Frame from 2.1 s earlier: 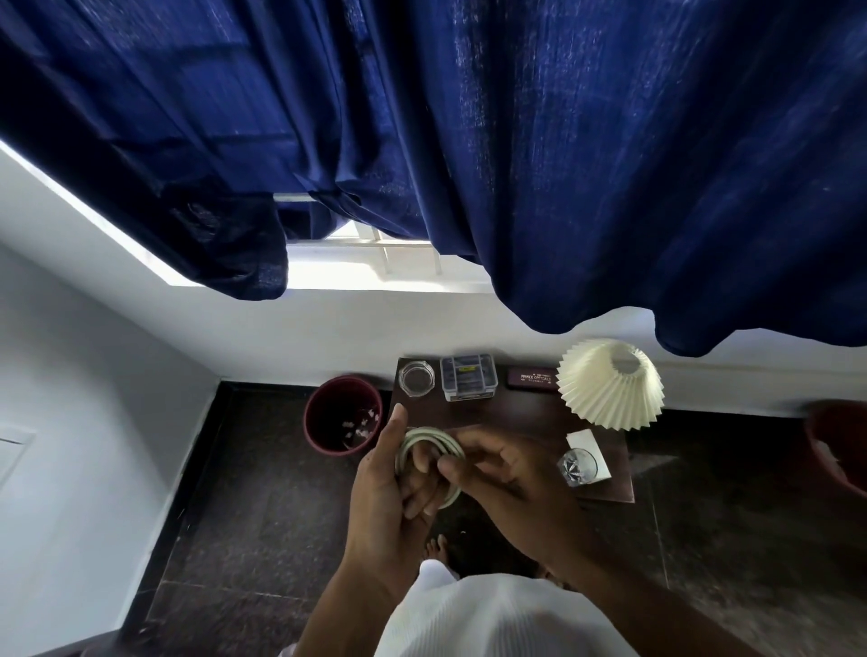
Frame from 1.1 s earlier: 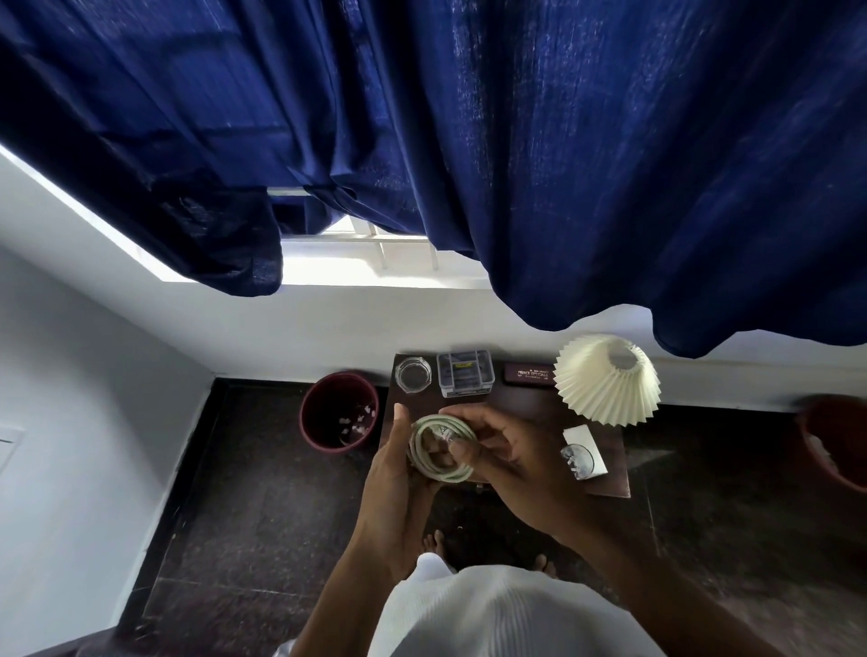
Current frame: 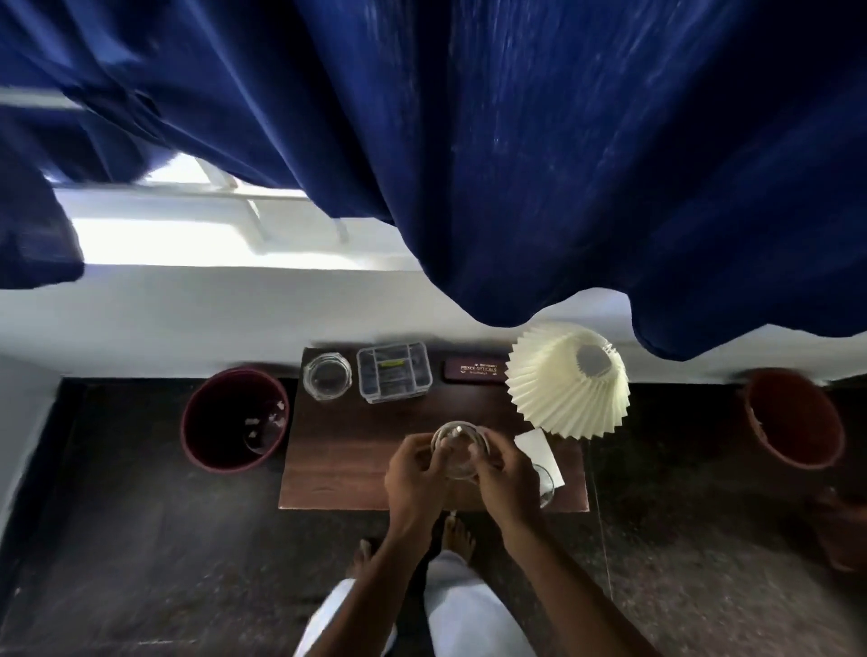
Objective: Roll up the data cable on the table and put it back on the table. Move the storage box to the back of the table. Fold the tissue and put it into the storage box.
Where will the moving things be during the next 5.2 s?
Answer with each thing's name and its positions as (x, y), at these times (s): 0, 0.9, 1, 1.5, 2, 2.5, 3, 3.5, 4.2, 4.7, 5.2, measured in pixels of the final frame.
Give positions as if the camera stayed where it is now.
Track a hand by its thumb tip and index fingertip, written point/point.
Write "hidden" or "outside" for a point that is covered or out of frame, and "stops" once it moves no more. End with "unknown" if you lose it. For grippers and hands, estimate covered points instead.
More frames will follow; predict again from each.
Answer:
coiled white data cable: (459, 450) (476, 405) stops
white tissue: (540, 456) (540, 456) (540, 456) (540, 456) (540, 456) (540, 456) (540, 456) (540, 456) (537, 458) (565, 461) (454, 399)
left hand: (450, 444)/(448, 441) (463, 413)/(460, 410) (462, 415)/(455, 409) (365, 406)/(366, 399) (363, 384)/(368, 369) (364, 382)/(365, 361) (369, 387)/(370, 366) (498, 453)/(508, 449) (491, 450)/(504, 445) (498, 452)/(508, 444) (448, 401)/(444, 396)
right hand: (473, 448)/(475, 434) (485, 405)/(491, 399) (484, 405)/(493, 399) (439, 384)/(447, 370) (424, 366)/(420, 364) (430, 375)/(424, 370) (457, 394)/(457, 387) (586, 480)/(584, 476) (536, 474)/(551, 478) (585, 479)/(589, 464) (456, 408)/(470, 381)

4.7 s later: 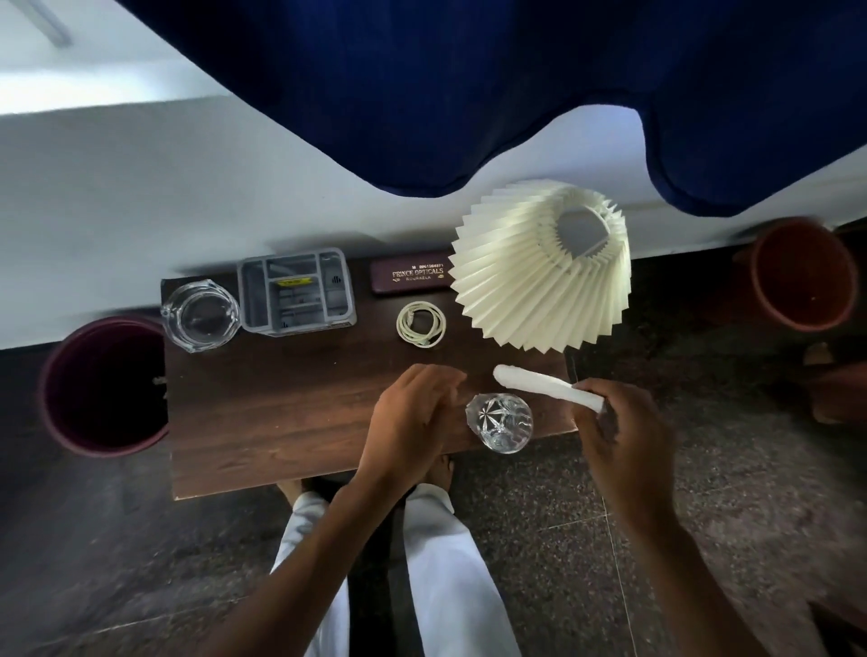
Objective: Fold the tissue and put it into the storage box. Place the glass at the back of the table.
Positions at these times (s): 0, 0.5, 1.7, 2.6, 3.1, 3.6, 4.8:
white tissue: (547, 387) (358, 328) (331, 255) (331, 267) stops
clear drinking glass: (500, 421) (500, 421) (500, 421) (500, 421) (500, 421) (489, 423) (184, 393)
left hand: (449, 391)/(462, 376) (350, 334)/(345, 325) (310, 325)/(330, 273) (312, 324)/(335, 291) (325, 379)/(342, 344) (461, 440)/(472, 392) (206, 425)/(189, 352)
right hand: (576, 407)/(581, 386) (361, 343)/(382, 294) (333, 295)/(337, 280) (337, 308)/(335, 289) (389, 373)/(391, 344) (480, 461)/(504, 388) (227, 434)/(212, 346)

